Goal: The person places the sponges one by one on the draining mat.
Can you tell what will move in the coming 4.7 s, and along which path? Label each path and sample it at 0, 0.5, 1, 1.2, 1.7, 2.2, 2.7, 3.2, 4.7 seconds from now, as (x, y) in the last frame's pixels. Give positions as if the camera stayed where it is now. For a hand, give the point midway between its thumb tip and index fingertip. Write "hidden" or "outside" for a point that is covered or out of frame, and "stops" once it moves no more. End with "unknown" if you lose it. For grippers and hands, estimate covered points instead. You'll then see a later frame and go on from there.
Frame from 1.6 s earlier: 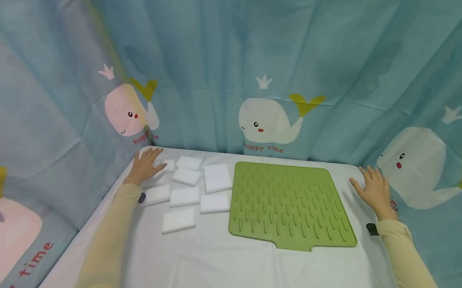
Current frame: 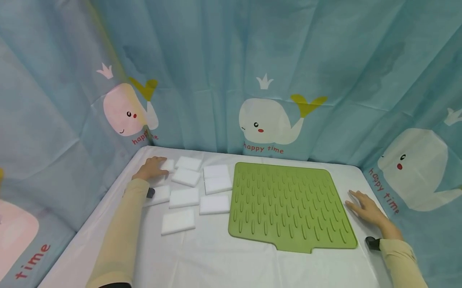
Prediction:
white rectangular sponge: (165, 165) (164, 163) (165, 158) (169, 156) (183, 151) (199, 154) (211, 157) (222, 160) (247, 167)
left hand: (161, 166) (160, 163) (162, 157) (165, 154) (180, 151) (197, 154) (210, 157) (221, 160) (248, 166)
right hand: (348, 199) (340, 199) stops

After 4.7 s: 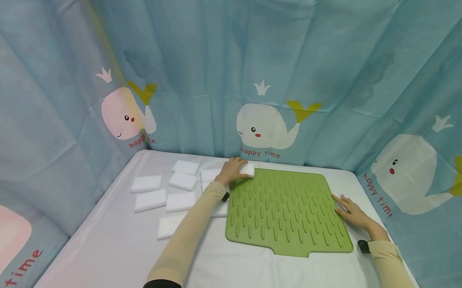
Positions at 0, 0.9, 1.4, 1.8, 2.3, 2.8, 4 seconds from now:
left hand: (245, 170) (248, 171) (245, 169) (240, 170) (231, 167) (218, 165) (182, 169)

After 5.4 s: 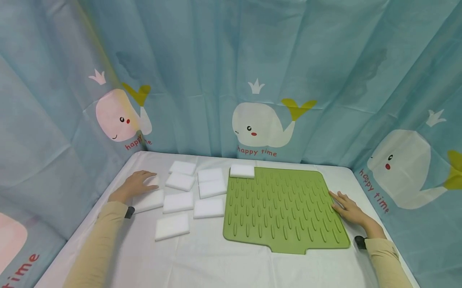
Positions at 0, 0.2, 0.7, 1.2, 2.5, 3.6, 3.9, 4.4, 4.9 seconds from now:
white rectangular sponge: (146, 184) (146, 184) (146, 184) (146, 183) (160, 173) (184, 168) (190, 169) (199, 171) (208, 174)
left hand: (149, 182) (146, 183) (142, 185) (141, 184) (155, 172) (180, 167) (187, 168) (196, 170) (205, 173)

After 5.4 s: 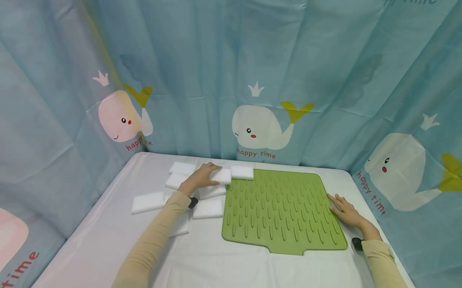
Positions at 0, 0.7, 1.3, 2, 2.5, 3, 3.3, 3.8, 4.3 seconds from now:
white rectangular sponge: (219, 177) (234, 180) (241, 185) stops
left hand: (216, 176) (231, 180) (237, 185) (240, 188) (240, 187) (237, 185) (232, 183) (220, 182) (208, 184)

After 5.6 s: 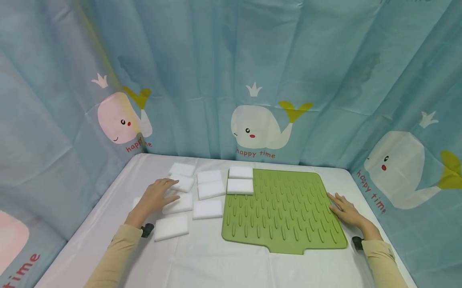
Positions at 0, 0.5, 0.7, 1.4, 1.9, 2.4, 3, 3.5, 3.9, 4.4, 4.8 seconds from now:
white rectangular sponge: (141, 203) (141, 203) (141, 203) (141, 203) (148, 203) (146, 196) (158, 192) (171, 191) (183, 191) (198, 192) (208, 194)
left hand: (172, 191) (159, 197) (153, 199) (139, 205) (137, 205) (133, 199) (146, 194) (161, 192) (174, 192) (190, 193) (199, 196)

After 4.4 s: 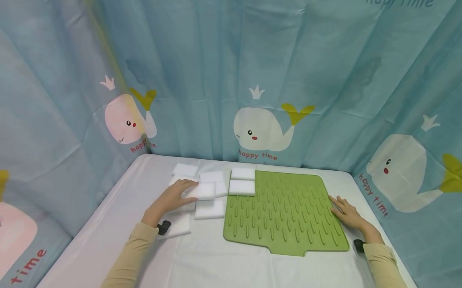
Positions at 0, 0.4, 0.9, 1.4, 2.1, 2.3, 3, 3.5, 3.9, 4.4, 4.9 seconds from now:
white rectangular sponge: (201, 192) (210, 194) (221, 197) (233, 201) (241, 203) stops
left hand: (192, 193) (201, 196) (213, 197) (225, 201) (234, 204) (235, 203) (236, 204) (234, 204) (227, 200) (213, 199) (202, 202)

